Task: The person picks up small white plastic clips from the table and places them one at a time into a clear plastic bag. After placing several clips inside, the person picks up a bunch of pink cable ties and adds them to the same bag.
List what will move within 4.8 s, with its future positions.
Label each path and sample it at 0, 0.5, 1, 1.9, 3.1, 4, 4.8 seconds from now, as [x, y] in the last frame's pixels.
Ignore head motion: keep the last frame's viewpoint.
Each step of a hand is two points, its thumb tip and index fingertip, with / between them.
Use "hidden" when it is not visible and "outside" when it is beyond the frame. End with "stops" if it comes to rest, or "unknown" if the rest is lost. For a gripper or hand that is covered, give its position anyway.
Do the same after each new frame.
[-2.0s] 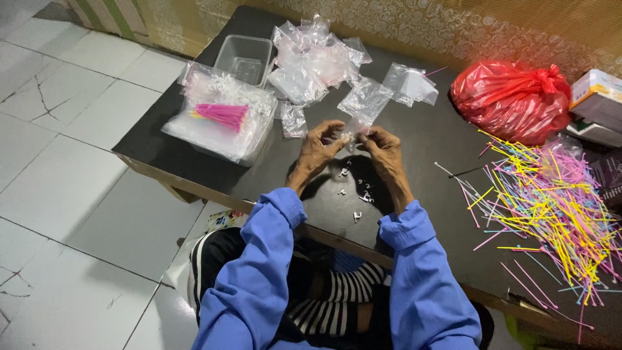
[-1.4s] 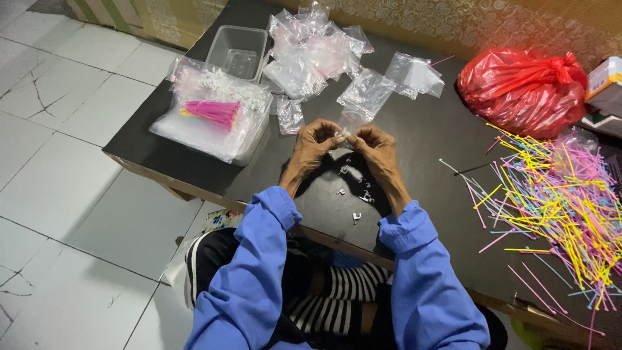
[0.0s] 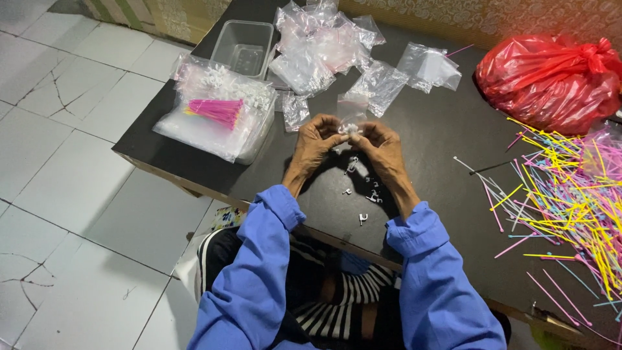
small clear bag of white clips: [351, 119] [354, 120] [352, 123] [352, 130] [247, 100] stops
left hand: [349, 136]/[341, 122] [353, 134]/[346, 125] [352, 134]/[347, 126] [354, 136]/[347, 133] [272, 131]/[260, 108] [301, 142]/[294, 116] [349, 132]/[357, 122]
right hand: [352, 136]/[357, 127] [355, 133]/[356, 132] [356, 136]/[358, 130] [359, 141]/[365, 134] [252, 93]/[264, 78] [284, 100]/[296, 92] [381, 131]/[388, 112]

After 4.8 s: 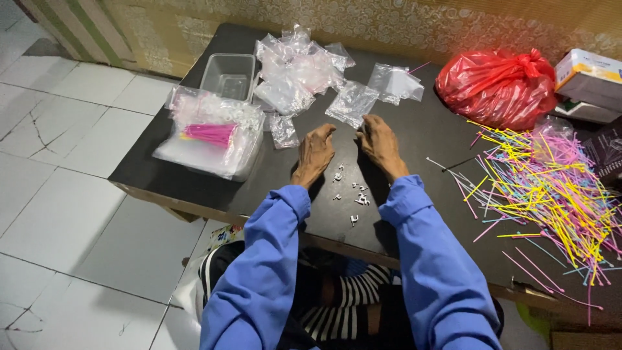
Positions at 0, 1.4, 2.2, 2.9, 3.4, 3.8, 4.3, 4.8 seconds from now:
larger clear plastic bag: [352, 104] [415, 119] [422, 130] [407, 120] [400, 124] stops
left hand: [330, 137]/[336, 127] [393, 128]/[389, 123] [408, 137]/[402, 133] [404, 129]/[383, 107] [409, 142]/[406, 141] [401, 132]/[398, 131] [399, 131]/[398, 126] [398, 129]/[399, 123]
right hand: [358, 134]/[363, 117] [445, 132]/[439, 131] [439, 126]/[431, 130] [419, 132]/[418, 138] [411, 134]/[410, 141] [410, 139]/[410, 145] [410, 142]/[415, 143] [399, 149]/[405, 138]

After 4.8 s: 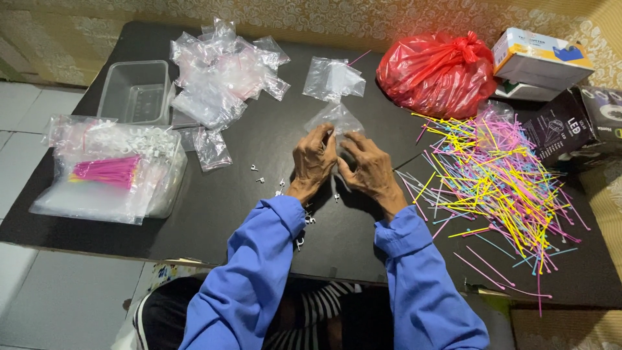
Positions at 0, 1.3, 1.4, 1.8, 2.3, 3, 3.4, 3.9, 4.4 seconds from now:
larger clear plastic bag: [334, 124] [338, 134] [338, 135] [333, 130] [335, 129] [338, 132] [329, 132] [359, 143] [393, 162]
left hand: [333, 135]/[334, 129] [344, 140]/[345, 140] [343, 140]/[346, 139] [343, 138]/[344, 138] [343, 138]/[344, 138] [342, 140]/[344, 139] [338, 144]/[340, 144] [350, 147]/[350, 154] [405, 171]/[402, 180]
right hand: [337, 157]/[341, 145] [341, 160]/[352, 155] [340, 161]/[352, 156] [337, 162]/[341, 140] [345, 158]/[340, 154] [343, 159]/[342, 147] [342, 153]/[338, 142] [369, 170]/[359, 161] [407, 196]/[401, 183]

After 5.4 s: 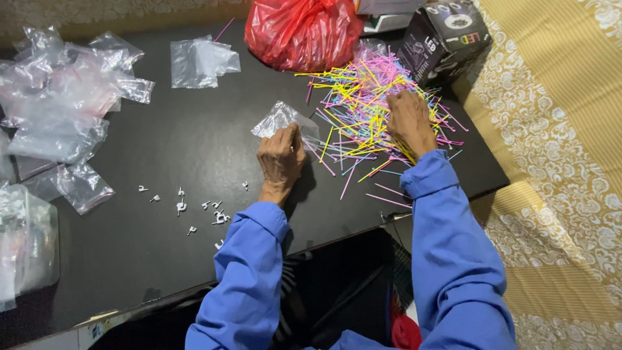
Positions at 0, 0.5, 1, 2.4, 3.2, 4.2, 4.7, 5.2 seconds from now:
right hand: [390, 111]/[389, 106] [369, 128]/[364, 122] [367, 118]/[363, 112] [361, 113]/[358, 108] [372, 124]/[371, 124] [373, 122]/[362, 116] [379, 115]/[377, 106] [371, 128]/[369, 115]

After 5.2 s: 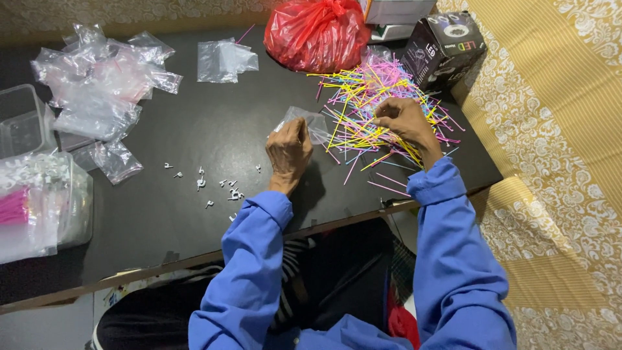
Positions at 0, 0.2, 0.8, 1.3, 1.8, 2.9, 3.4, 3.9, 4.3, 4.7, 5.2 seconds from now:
pink cable tie: hidden hidden hidden [372, 119] [320, 109] [302, 139] [300, 142] [303, 143] [301, 142] [305, 143] [306, 143]
pink cable tie: hidden hidden hidden hidden hidden hidden hidden hidden hidden [372, 99] [361, 107]
left hand: [302, 125]/[303, 129] [300, 127]/[302, 133] [295, 127]/[296, 135] [291, 123]/[293, 129] [294, 117]/[293, 119] [288, 118]/[289, 115] [287, 122]/[288, 120] [289, 123]/[291, 122] stops
right hand: [375, 124]/[373, 113] [377, 127]/[374, 120] [371, 140]/[369, 136] [371, 121]/[372, 114] [310, 117]/[312, 109] [320, 144]/[327, 137] [351, 115]/[351, 111] [360, 119]/[356, 119] [356, 123]/[353, 120] [370, 102]/[372, 93] [357, 110]/[358, 106]

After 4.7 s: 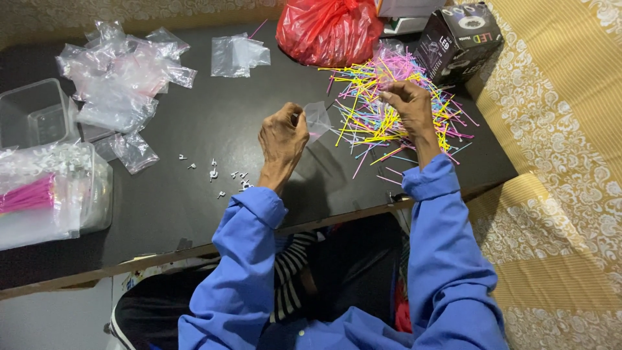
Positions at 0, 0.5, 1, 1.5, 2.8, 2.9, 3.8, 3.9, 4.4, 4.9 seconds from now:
pink cable tie: [382, 91] [371, 99] [372, 101] [336, 104] hidden hidden hidden hidden hidden hidden
pink cable tie: hidden hidden hidden hidden [392, 182] [392, 182] [394, 158] [386, 146] [322, 119] hidden
right hand: [380, 94]/[382, 86] [366, 102]/[367, 98] [369, 105]/[369, 99] [344, 101]/[351, 94] [399, 177]/[395, 163] [403, 186]/[402, 172] [393, 153]/[390, 147] [386, 139]/[387, 132] [327, 118]/[329, 112] [367, 114]/[361, 114]

